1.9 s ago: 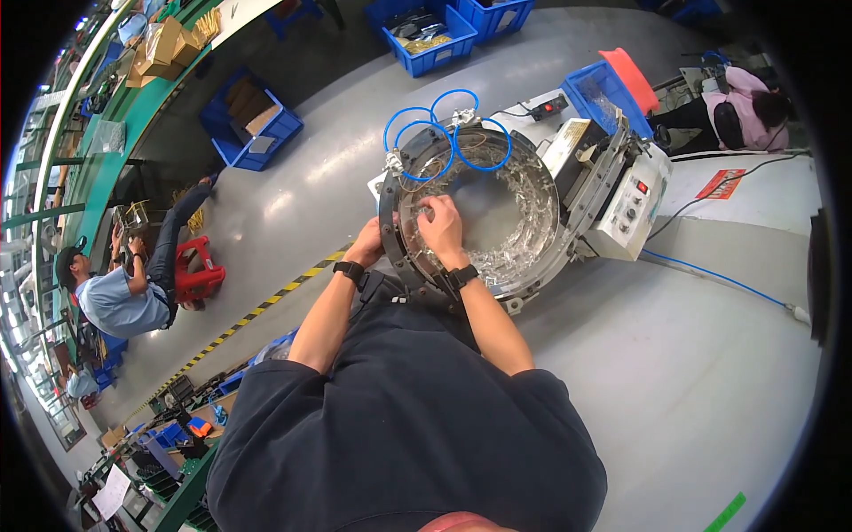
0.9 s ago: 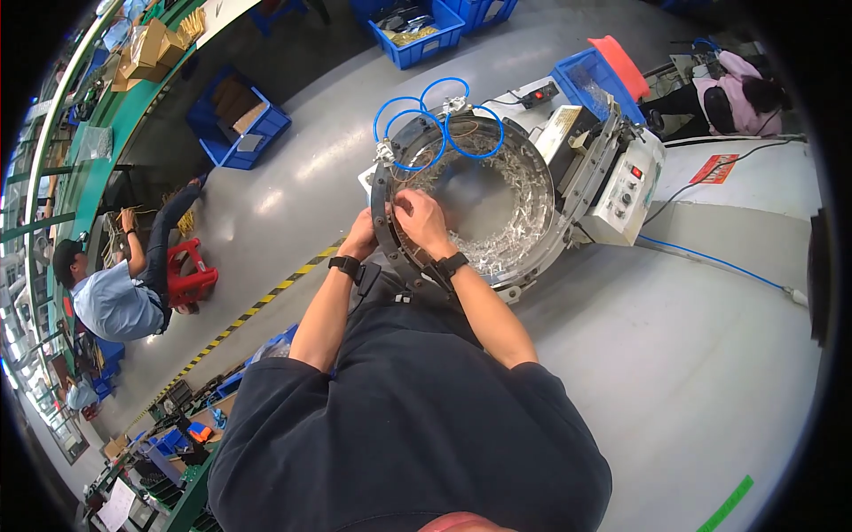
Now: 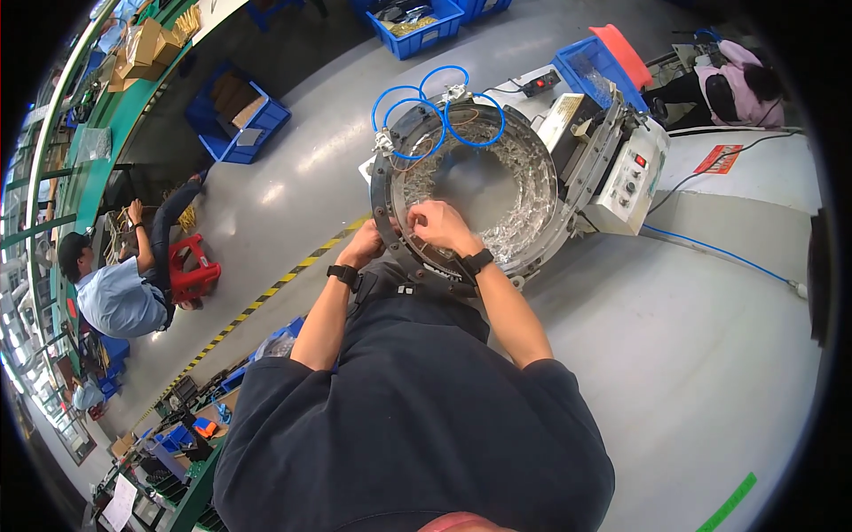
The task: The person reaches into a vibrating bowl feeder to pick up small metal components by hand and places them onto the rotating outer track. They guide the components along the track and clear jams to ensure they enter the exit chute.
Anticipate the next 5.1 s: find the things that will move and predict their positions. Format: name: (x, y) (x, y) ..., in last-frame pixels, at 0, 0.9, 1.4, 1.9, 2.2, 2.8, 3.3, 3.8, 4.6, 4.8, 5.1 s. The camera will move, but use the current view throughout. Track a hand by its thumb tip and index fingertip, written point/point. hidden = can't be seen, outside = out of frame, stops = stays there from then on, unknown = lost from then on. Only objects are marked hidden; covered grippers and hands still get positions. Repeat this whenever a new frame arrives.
left hand: (395, 224)/(400, 227) (390, 197)/(394, 201) (389, 190)/(395, 194) (392, 200)/(395, 204) (391, 198)/(396, 202) (388, 195)/(397, 196) (391, 196)/(396, 200) (390, 197)/(394, 201) (387, 195)/(394, 195) (390, 189)/(397, 191) (389, 186)/(396, 189)
right hand: (419, 224)/(415, 221) (414, 193)/(415, 184) (399, 191)/(398, 185) (400, 205)/(398, 199) (401, 203)/(399, 197) (404, 198)/(403, 190) (398, 199)/(400, 196) (398, 204)/(401, 203) (407, 197)/(407, 189) (403, 192)/(404, 185) (396, 192)/(397, 187)

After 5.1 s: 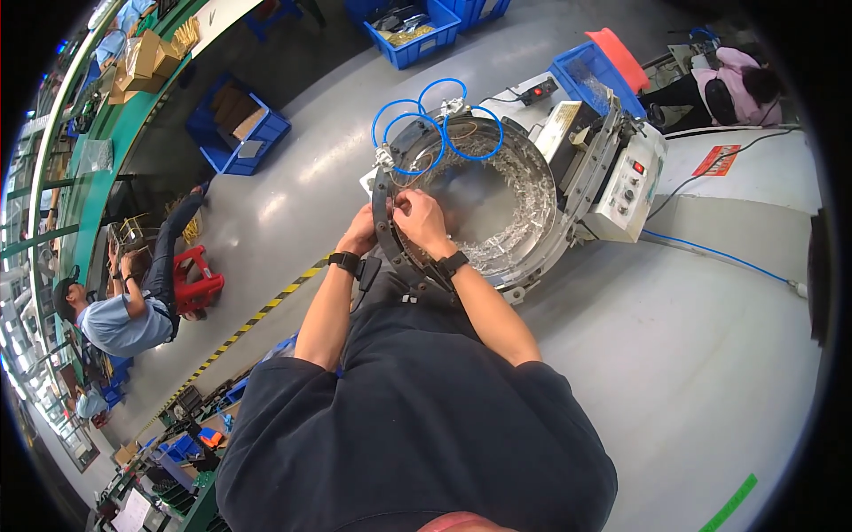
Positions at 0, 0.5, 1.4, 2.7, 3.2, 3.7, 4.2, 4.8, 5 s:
small silver metal component: hidden hidden hidden hidden hidden (423, 241) (411, 230) (400, 202) (400, 209)
left hand: (390, 199)/(397, 203) (392, 215)/(393, 220) (394, 223)/(397, 224) (397, 229)/(400, 235) (399, 236)/(397, 241) (398, 234)/(398, 239) (388, 204)/(394, 198) (392, 206)/(396, 211) (394, 214)/(397, 219)
right hand: (397, 206)/(399, 201) (400, 219)/(403, 220) (400, 225)/(403, 224) (406, 236)/(408, 236) (412, 245)/(414, 241) (425, 234)/(426, 230) (413, 230)/(414, 222) (405, 206)/(405, 193) (404, 209)/(402, 198)

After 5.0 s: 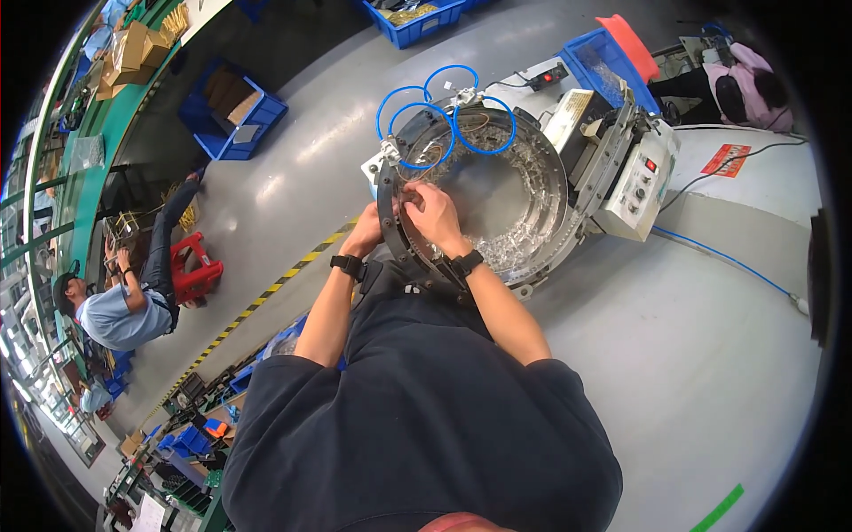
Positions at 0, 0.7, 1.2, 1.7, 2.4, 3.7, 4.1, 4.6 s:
small silver metal component: hidden hidden hidden hidden hidden (426, 224) (407, 202) (400, 194)
left hand: (398, 205)/(401, 210) (398, 207)/(398, 213) (396, 211)/(401, 213) (394, 204)/(394, 211) (394, 215)/(397, 218) (395, 225)/(402, 221) (391, 201)/(398, 197) (395, 193)/(402, 193)
right hand: (409, 201)/(407, 189) (406, 212)/(408, 212) (403, 210)/(405, 210) (404, 210)/(406, 209) (406, 217)/(409, 217) (424, 221)/(426, 214) (411, 208)/(411, 201) (404, 201)/(405, 190)

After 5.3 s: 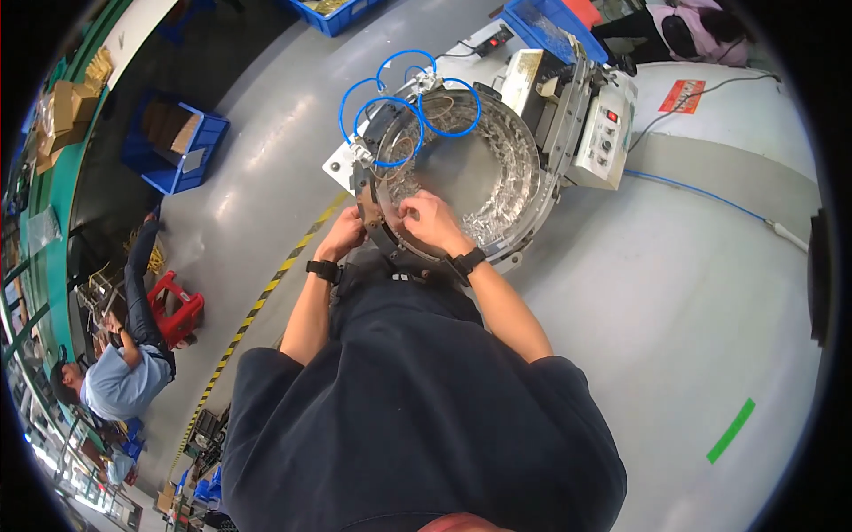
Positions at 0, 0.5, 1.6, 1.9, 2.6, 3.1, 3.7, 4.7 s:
small silver metal component: hidden hidden (410, 216) (422, 196) (409, 160) (413, 141) (404, 138) (389, 178)
left hand: (375, 216)/(383, 211) (372, 214)/(376, 215) (376, 225)/(380, 224) (364, 219)/(369, 213) (357, 188)/(367, 186) (362, 193)/(372, 188) (362, 185)/(369, 172) (368, 189)/(375, 182)
right hand: (409, 216)/(405, 211) (401, 221)/(390, 215) (411, 218)/(410, 205) (421, 194)/(420, 190) (419, 149)/(412, 143) (422, 136)/(409, 119) (408, 153)/(399, 123) (388, 183)/(388, 168)

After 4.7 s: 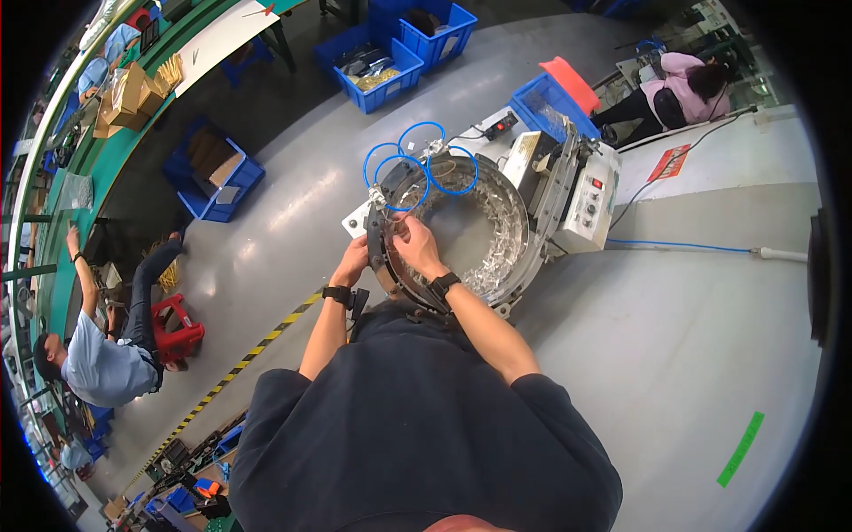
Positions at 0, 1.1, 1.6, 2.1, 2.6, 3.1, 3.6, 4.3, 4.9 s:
left hand: (379, 240)/(386, 236) (378, 258)/(385, 259) (376, 255)/(383, 256) (374, 254)/(381, 251) (375, 233)/(380, 232) (374, 234)/(381, 235) stops
right hand: (396, 235)/(398, 223) (391, 256)/(391, 251) (413, 249)/(411, 242) (398, 253)/(395, 240) (389, 240)/(388, 230) (394, 236)/(393, 224) (392, 238)/(392, 230) (390, 246)/(390, 245) (400, 244)/(400, 237)

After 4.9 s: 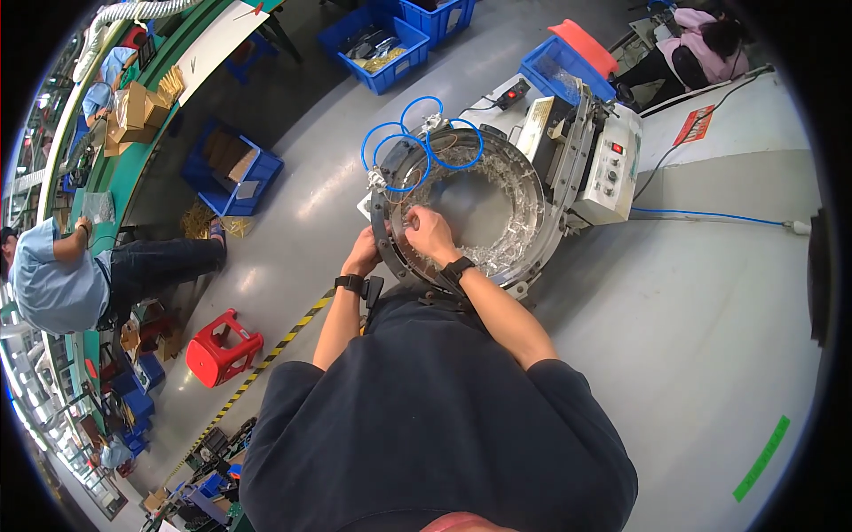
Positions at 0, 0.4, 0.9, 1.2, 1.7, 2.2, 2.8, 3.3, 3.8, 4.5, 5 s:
left hand: (388, 222)/(394, 223) (388, 223)/(394, 223) (387, 221)/(394, 221) (385, 218)/(392, 220) (384, 219)/(390, 219) (384, 227)/(391, 229) (387, 231)/(392, 232) (388, 240)/(394, 237) (387, 237)/(394, 233) (386, 221)/(392, 221) (384, 216)/(391, 216)

